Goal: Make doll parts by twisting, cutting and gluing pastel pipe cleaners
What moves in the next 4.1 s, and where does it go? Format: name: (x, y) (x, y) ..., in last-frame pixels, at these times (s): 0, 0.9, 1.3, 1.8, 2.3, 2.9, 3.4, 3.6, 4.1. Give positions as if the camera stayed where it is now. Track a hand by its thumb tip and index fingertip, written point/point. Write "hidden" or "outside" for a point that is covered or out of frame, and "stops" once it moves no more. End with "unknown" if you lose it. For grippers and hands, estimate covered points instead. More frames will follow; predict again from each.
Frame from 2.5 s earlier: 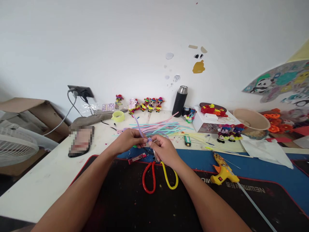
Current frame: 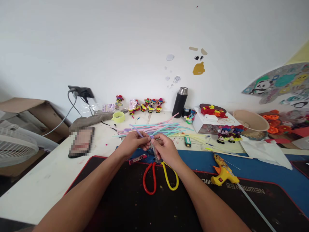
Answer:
purple pipe cleaner with coiled end: (149, 139) (150, 139) (149, 138) (149, 138) (150, 138) (153, 137) (145, 143) stops
mint green coiled pipe cleaner piece: hidden hidden hidden hidden (138, 144) (137, 145) (143, 139) stops
left hand: (155, 140)/(150, 141) (156, 141)/(151, 142) (154, 139)/(149, 140) (154, 139)/(150, 141) (139, 146)/(141, 136) (140, 147)/(142, 143) (147, 144)/(146, 137) stops
right hand: (151, 139)/(153, 142) (153, 137)/(154, 142) (151, 138)/(153, 142) (151, 138)/(154, 141) (155, 135)/(158, 139) (157, 134)/(159, 137) (151, 139)/(152, 142) stops

